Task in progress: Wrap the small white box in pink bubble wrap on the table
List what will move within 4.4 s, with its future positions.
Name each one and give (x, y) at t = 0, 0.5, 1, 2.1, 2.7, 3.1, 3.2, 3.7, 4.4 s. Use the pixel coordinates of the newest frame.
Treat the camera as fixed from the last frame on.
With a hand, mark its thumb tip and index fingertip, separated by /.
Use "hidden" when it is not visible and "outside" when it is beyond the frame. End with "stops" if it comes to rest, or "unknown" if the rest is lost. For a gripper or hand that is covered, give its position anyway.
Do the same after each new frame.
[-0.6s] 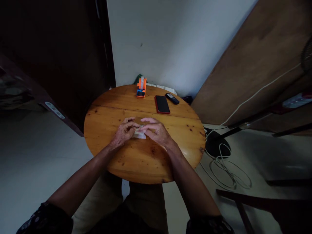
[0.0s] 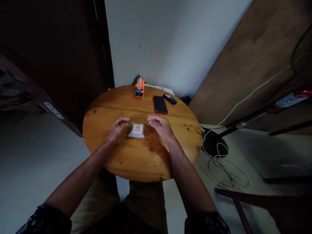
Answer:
small white box with red logo: (137, 130) (138, 130) (138, 131) (139, 132) (141, 133) (140, 136) (139, 137) (137, 138) (141, 135)
pink bubble wrap sheet: (136, 131) (138, 131) (139, 132) (140, 130) (142, 130) (144, 129) (143, 130) (142, 132) (141, 127)
left hand: (128, 123)/(128, 121) (134, 128)/(133, 123) (135, 129)/(135, 122) (142, 135)/(136, 117) (143, 139)/(138, 117) (142, 143)/(144, 126) (142, 145)/(144, 126) (140, 138)/(142, 123) (131, 124)/(134, 117)
right hand: (148, 122)/(146, 121) (140, 131)/(138, 127) (141, 124)/(140, 126) (147, 119)/(148, 113) (147, 119)/(149, 113) (151, 116)/(153, 112) (151, 116)/(153, 112) (154, 116)/(154, 119) (152, 119)/(152, 124)

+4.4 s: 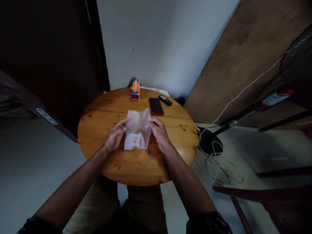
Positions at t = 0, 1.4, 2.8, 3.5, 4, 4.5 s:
small white box with red logo: (136, 140) (136, 140) (136, 140) (160, 127) (164, 132) (164, 132)
left hand: (128, 128)/(130, 120) (136, 130)/(142, 122) (139, 147)/(135, 128) (141, 147)/(135, 128) stops
right hand: (148, 122)/(149, 126) (154, 122)/(153, 117) (155, 119)/(153, 114) (160, 131)/(163, 119) (155, 118)/(152, 113) (137, 107)/(138, 111)

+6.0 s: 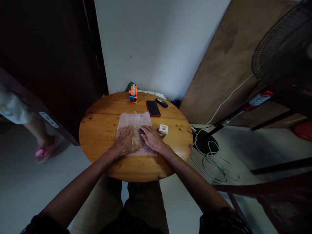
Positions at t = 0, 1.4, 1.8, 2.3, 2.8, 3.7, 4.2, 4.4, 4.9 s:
small white box with red logo: (163, 130) (138, 128) (139, 132) (138, 134) (139, 134) (142, 135) stops
pink bubble wrap sheet: (136, 134) (135, 135) (135, 135) (135, 135) (135, 135) (137, 128) stops
left hand: (138, 145)/(134, 129) (147, 163)/(147, 146) (135, 148)/(137, 141) (133, 149)/(132, 136) (133, 153)/(134, 145) (132, 130)/(132, 130) (135, 132)/(132, 131) stops
right hand: (142, 135)/(138, 129) (137, 132)/(136, 124) (140, 138)/(137, 126) (140, 138)/(137, 127) (142, 139)/(138, 124) (148, 130)/(144, 123) (143, 132)/(144, 132) stops

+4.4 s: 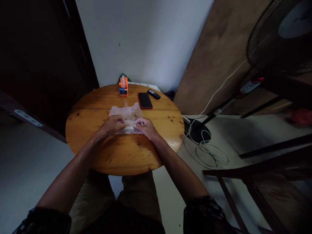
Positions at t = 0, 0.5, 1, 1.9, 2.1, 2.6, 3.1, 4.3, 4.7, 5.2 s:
small white box with red logo: (129, 125) (129, 125) (129, 125) (129, 125) (129, 125) (129, 125) (129, 125) hidden (134, 133) (123, 131)
pink bubble wrap sheet: (127, 120) (128, 122) (127, 122) (127, 123) (127, 123) (125, 122) (124, 122) (131, 120) (135, 122) (133, 119)
left hand: (127, 124)/(124, 125) (127, 126)/(123, 125) (125, 126)/(122, 126) (126, 125)/(126, 122) (126, 125)/(127, 123) (125, 125)/(127, 124) (116, 126)/(117, 123) (123, 127)/(123, 126) (126, 129)/(126, 131) (129, 128)/(128, 126)
right hand: (134, 125)/(135, 125) (131, 124)/(135, 127) (132, 124)/(136, 128) (135, 124)/(137, 124) (135, 125)/(134, 122) (132, 127)/(129, 125) (125, 134)/(123, 129) (130, 133)/(126, 128) (146, 127)/(144, 122) (139, 125)/(143, 117)

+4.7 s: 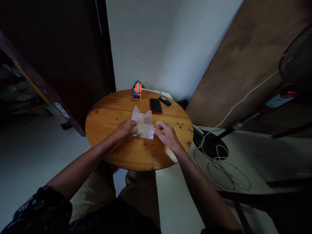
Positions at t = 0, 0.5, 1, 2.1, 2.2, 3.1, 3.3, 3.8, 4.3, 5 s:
small white box with red logo: (141, 131) (130, 128) (134, 128) hidden hidden hidden hidden (128, 126) stops
pink bubble wrap sheet: (143, 124) (141, 122) (142, 124) (141, 124) (141, 124) (136, 122) (136, 122) (137, 123) (137, 123) (137, 120)
left hand: (134, 129)/(134, 131) (137, 128)/(136, 127) (137, 129)/(139, 129) (138, 130)/(142, 126) (138, 130)/(142, 128) (137, 130)/(139, 117) (136, 128)/(135, 120) (137, 129)/(136, 121) (136, 130)/(137, 121) (136, 130)/(139, 124)
right hand: (152, 129)/(152, 125) (146, 127)/(151, 121) (146, 126)/(148, 120) (143, 129)/(145, 122) (142, 127)/(145, 120) (139, 126)/(138, 121) (138, 130)/(135, 121) (144, 122)/(143, 117) (137, 120)/(140, 120) (135, 119)/(137, 117)

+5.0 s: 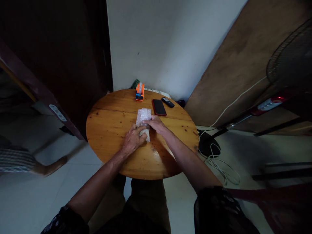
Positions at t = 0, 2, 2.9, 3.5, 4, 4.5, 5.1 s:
small white box with red logo: (144, 134) (143, 135) (144, 142) stops
pink bubble wrap sheet: (144, 124) (144, 135) stops
left hand: (144, 134)/(146, 128) (145, 136)/(144, 131) (143, 134)/(142, 135) (144, 139)/(139, 123) stops
right hand: (142, 122)/(143, 120) (147, 138)/(144, 136) (147, 134)/(147, 135) (151, 137)/(150, 131) (145, 140)/(145, 131) (146, 140)/(145, 133) (148, 130)/(144, 123)

